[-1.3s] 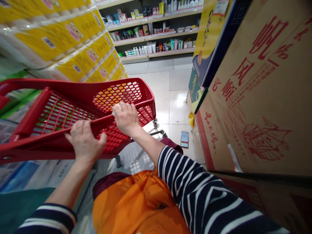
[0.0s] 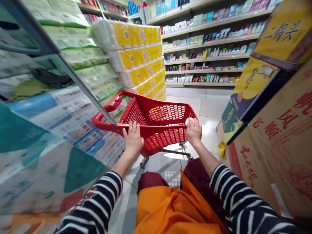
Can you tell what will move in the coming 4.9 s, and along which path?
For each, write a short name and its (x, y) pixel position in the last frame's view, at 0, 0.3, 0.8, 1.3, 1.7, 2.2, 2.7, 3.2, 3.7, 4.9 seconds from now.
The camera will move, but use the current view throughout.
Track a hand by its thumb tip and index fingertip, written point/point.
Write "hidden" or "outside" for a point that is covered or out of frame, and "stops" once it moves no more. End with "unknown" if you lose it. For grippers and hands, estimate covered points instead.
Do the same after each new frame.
red shopping cart: (151, 125) (150, 128) (153, 132) (149, 132) (149, 132) (149, 129) (148, 130) (151, 130) stops
white wiping cloth: (189, 122) (154, 126) (125, 128) (146, 126) (167, 126) (184, 124) (190, 122) (171, 125) (152, 130) (143, 129)
left hand: (141, 138)/(139, 124) (140, 142)/(140, 127) (111, 140)/(105, 127) (127, 144)/(123, 128) (141, 143)/(139, 128) (154, 143)/(154, 129) (149, 143)/(147, 128) (145, 143)/(144, 129) (150, 130)/(154, 126) (138, 143)/(137, 129)
right hand: (186, 126)/(186, 119) (157, 132)/(153, 125) (129, 132)/(124, 124) (148, 132)/(143, 125) (169, 132)/(165, 124) (186, 129)/(182, 122) (191, 129)/(190, 121) (176, 131)/(170, 125) (155, 139)/(150, 128) (146, 134)/(141, 129)

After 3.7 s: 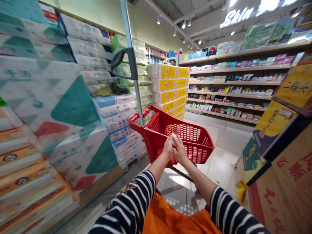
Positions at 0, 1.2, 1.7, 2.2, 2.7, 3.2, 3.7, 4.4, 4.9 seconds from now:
white wiping cloth: (173, 138) (164, 135) (208, 144) (180, 135) (147, 124) (136, 109) (137, 95) stops
left hand: (172, 137)/(175, 135) (159, 145)/(160, 133) (160, 146)/(161, 134) (155, 147)/(157, 133) (145, 134)/(139, 122) (139, 129)/(132, 117) stops
right hand: (173, 146)/(171, 136) (166, 140)/(162, 135) (211, 148)/(208, 142) unknown

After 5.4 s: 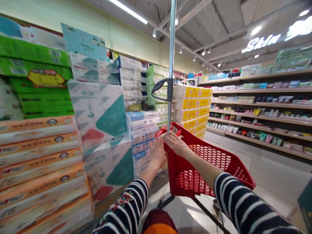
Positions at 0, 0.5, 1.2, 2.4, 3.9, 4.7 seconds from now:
red shopping cart: (200, 162) (199, 161) (200, 162) (198, 161) (194, 162) (194, 161)
white wiping cloth: (166, 136) (165, 132) (171, 160) (188, 170) (226, 185) (244, 183)
left hand: (166, 151)/(163, 137) (164, 159)/(159, 146) (168, 176)/(165, 161) (184, 187)/(184, 169) (218, 200)/(220, 184) (223, 197)/(227, 182)
right hand: (169, 142)/(163, 138) (169, 141)/(163, 137) (173, 170)/(167, 166) (189, 181)/(183, 174) (232, 198)/(225, 187) (247, 193)/(242, 182)

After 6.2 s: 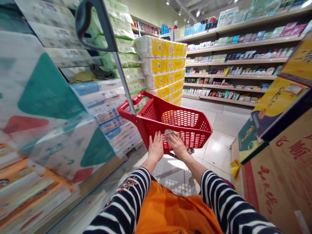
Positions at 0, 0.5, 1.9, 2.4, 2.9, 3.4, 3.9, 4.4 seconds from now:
white wiping cloth: (169, 134) (160, 126) (136, 121) (143, 128) (158, 137) (169, 135) (171, 127) (174, 123)
left hand: (161, 145)/(162, 134) (152, 140)/(151, 128) (133, 139)/(129, 126) (138, 138)/(135, 126) (151, 145)/(152, 133) (161, 146)/(162, 134) (165, 138)/(167, 126) (161, 132)/(162, 120)
right hand: (171, 142)/(166, 138) (162, 134)/(156, 129) (138, 131)/(132, 128) (146, 135)/(140, 132) (159, 143)/(154, 139) (170, 143)/(165, 139) (172, 134)/(167, 129) (178, 131)/(173, 124)

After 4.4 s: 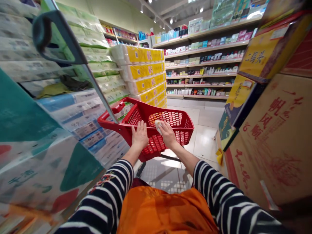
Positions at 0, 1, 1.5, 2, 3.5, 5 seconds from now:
red shopping cart: (150, 127) (153, 130) (157, 130) (162, 128) (172, 130) (164, 131)
white wiping cloth: (159, 125) (171, 126) (172, 126) (176, 124) (151, 111) (152, 125)
left hand: (147, 137)/(147, 124) (157, 139)/(154, 127) (163, 140)/(161, 125) (134, 131)/(131, 119) (145, 136)/(139, 120) (144, 129)/(141, 122)
right hand: (164, 133)/(158, 127) (174, 130)/(169, 126) (175, 130)/(170, 124) (178, 129)/(173, 122) (155, 123)/(145, 120) (159, 133)/(151, 124)

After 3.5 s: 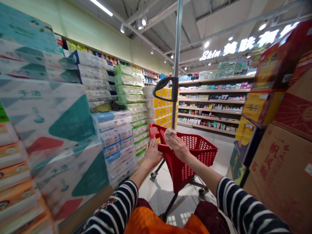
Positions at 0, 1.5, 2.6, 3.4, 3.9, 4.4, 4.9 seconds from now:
red shopping cart: (183, 153) (176, 152) (170, 150) (173, 150) stops
white wiping cloth: (169, 135) (168, 145) (186, 142) (172, 138) (172, 137) (163, 137) (183, 140)
left hand: (160, 154)/(157, 140) (161, 148)/(159, 142) (163, 152)/(162, 138) (162, 153)/(162, 139) (152, 149)/(151, 137) (150, 146)/(150, 135) (161, 151)/(163, 139)
right hand: (171, 144)/(164, 140) (172, 153)/(167, 145) (189, 147)/(184, 140) (173, 142)/(168, 138) (172, 140)/(167, 136) (162, 140)/(159, 138) (169, 141)/(168, 137)

